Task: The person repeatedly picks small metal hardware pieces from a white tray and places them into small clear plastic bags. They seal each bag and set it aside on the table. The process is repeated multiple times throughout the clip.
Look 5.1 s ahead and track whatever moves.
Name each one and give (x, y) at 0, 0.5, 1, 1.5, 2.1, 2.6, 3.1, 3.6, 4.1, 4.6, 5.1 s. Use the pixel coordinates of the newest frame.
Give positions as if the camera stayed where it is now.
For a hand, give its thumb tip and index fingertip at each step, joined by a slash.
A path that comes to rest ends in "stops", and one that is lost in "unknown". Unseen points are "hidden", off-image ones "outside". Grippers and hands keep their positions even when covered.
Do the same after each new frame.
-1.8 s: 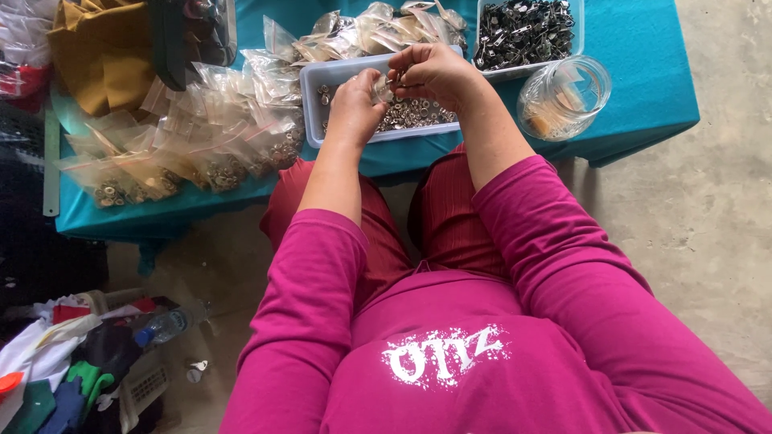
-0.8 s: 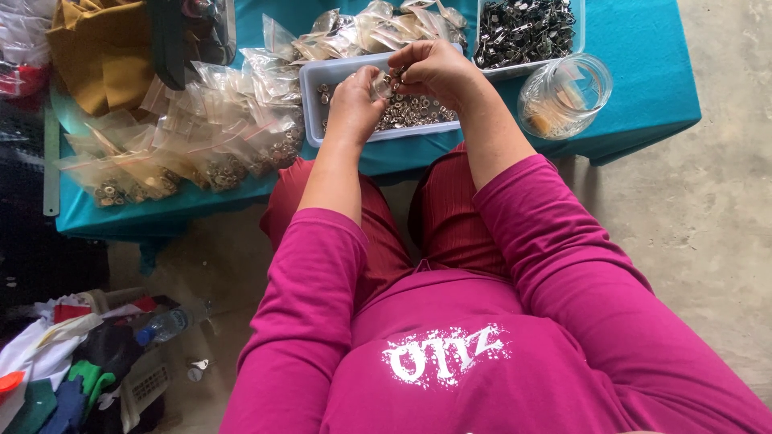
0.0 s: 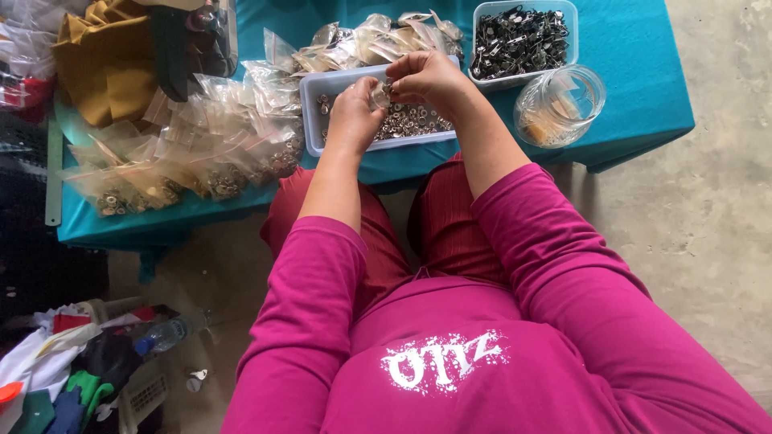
small clear plastic bag: (380, 96) (380, 97) (379, 94) (380, 93) (381, 94) (381, 94) (379, 92) (363, 76) (360, 80) (379, 92) (379, 94)
left hand: (383, 106)/(378, 85) (385, 109)/(378, 85) (384, 105)/(377, 83) (382, 107)/(379, 83) (384, 109)/(380, 84) (386, 99)/(379, 84) (383, 107)/(381, 82) (375, 82)/(363, 61) (372, 85)/(361, 65) (386, 106)/(380, 85) (386, 106)/(381, 86)
right hand: (389, 90)/(386, 75) (401, 94)/(388, 72) (397, 83)/(394, 65) (402, 86)/(389, 73) (394, 94)/(383, 74) (387, 51)/(380, 58) (429, 39)/(386, 13) (401, 133)/(390, 103) (404, 119)/(394, 123) (395, 74)/(399, 64) (389, 73)/(391, 65)

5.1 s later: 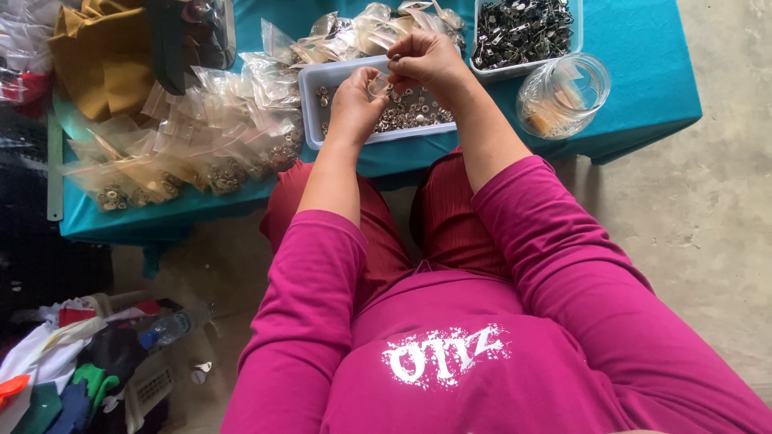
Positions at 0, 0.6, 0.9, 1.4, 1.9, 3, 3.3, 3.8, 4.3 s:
small clear plastic bag: (378, 86) (375, 86) (376, 85) (377, 85) (379, 87) (392, 80) (399, 95) (281, 90) (237, 161)
left hand: (385, 98)/(380, 78) (383, 94)/(379, 78) (380, 92)/(380, 79) (382, 95)/(379, 78) (382, 89)/(388, 82) (412, 110)/(413, 102) (402, 95)/(409, 98) (282, 101)/(297, 104) (240, 172)/(242, 166)
right hand: (387, 64)/(389, 56) (382, 68)/(382, 63) (387, 71)/(380, 64) (392, 75)/(382, 64) (401, 85)/(382, 89) (390, 54)/(400, 64) (406, 68)/(406, 64) (435, 154)/(430, 134) (472, 150)/(470, 130)

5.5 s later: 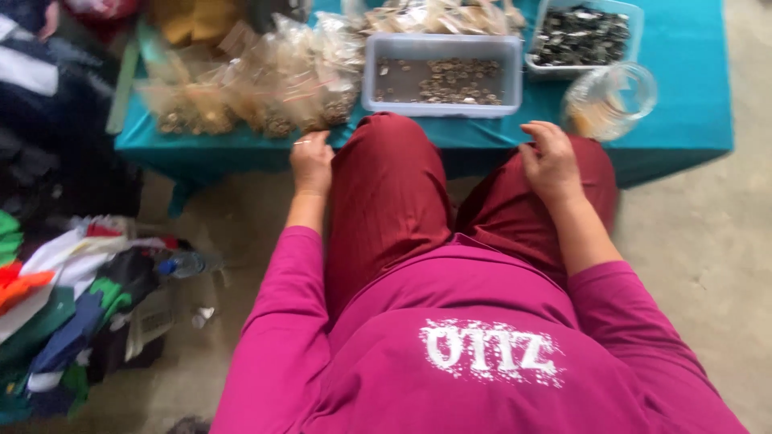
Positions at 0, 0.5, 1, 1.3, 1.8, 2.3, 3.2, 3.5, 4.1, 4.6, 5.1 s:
small clear plastic bag: hidden hidden hidden hidden (613, 96) (479, 152) (460, 204) (457, 203) (463, 207) (464, 228) (434, 135)
left hand: (327, 145)/(328, 131) (320, 151)/(318, 133) (405, 156)/(411, 135) (403, 155)/(408, 136) (408, 154)/(411, 135) (437, 145)/(482, 139) (465, 193)/(464, 189) (463, 190)/(462, 190) (472, 195)/(472, 199) (483, 213)/(498, 212) (476, 201)/(468, 189)
right hand: (521, 145)/(523, 126) (626, 103)/(627, 94) (602, 97)/(598, 93) (582, 116)/(598, 103) (621, 78)/(621, 74) (502, 179)/(495, 168) (479, 197)/(474, 192) (481, 194)/(477, 191) (471, 201)/(473, 188) (476, 225)/(463, 222) (464, 197)/(458, 188)

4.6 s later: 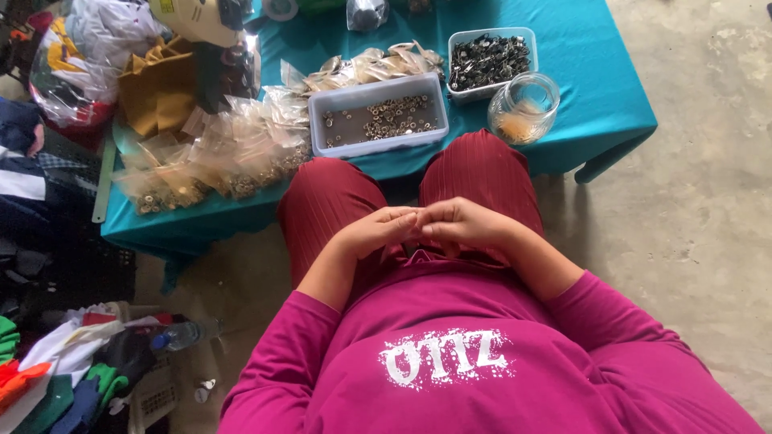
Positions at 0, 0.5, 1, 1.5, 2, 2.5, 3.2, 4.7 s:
small clear plastic bag: (414, 236) (366, 160) (316, 81) (285, 71) (305, 73) (319, 76) (333, 95) (358, 105)
left hand: (423, 219)/(440, 216) (410, 208)/(401, 199) (305, 65)/(305, 50) (282, 62)/(270, 55) (307, 62)/(293, 54) (322, 64)/(307, 55) (337, 72)/(325, 64) (369, 115)/(360, 91)
right hand: (425, 232)/(414, 233) (399, 207)/(397, 202) (379, 101)/(376, 102) (339, 138)/(322, 137) (380, 133)/(377, 138) (385, 134)/(385, 138) (383, 138)/(364, 115) (398, 106)/(392, 93)

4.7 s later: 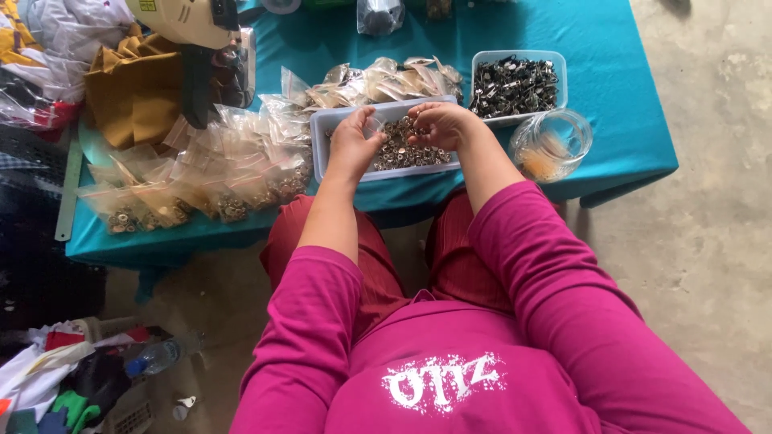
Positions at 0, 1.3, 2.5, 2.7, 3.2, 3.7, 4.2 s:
small clear plastic bag: (373, 125) (391, 126) stops
handful of small metal rings: (421, 130) (401, 118) hidden hidden hidden hidden hidden
left hand: (386, 138)/(376, 110) (395, 138)/(394, 111) stops
right hand: (416, 128)/(410, 113) (407, 121)/(396, 106) stops

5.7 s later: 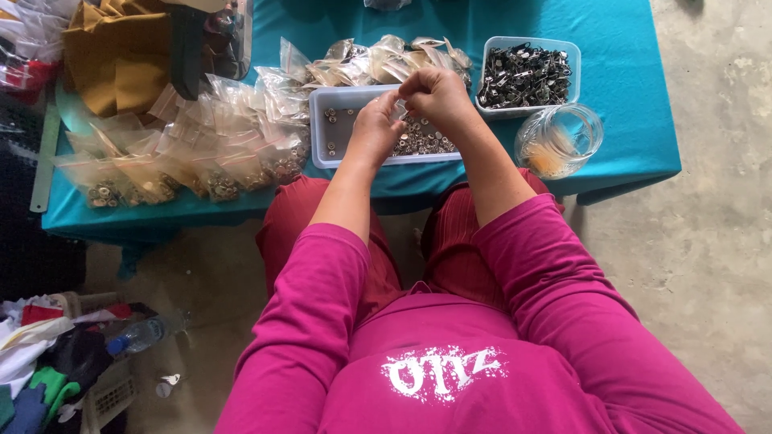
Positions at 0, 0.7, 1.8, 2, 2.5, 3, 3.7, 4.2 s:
small clear plastic bag: (398, 110) (397, 110) (381, 101) (385, 99) (388, 101) (387, 102) (397, 109) (398, 109)
handful of small metal rings: hidden hidden hidden hidden hidden (421, 120) (412, 103) (410, 102)
left hand: (402, 124)/(406, 94) (399, 121)/(405, 101) (385, 110)/(380, 79) (387, 109)/(384, 78) (389, 112)/(385, 81) (388, 113)/(383, 81) (398, 122)/(391, 75) (398, 125)/(395, 76)
right hand: (411, 104)/(399, 93) (408, 77)/(379, 58) (411, 147)/(403, 139) (405, 156)/(424, 130) (414, 155)/(413, 144) (419, 117)/(415, 106) (416, 101)/(417, 88) (411, 105)/(403, 90)

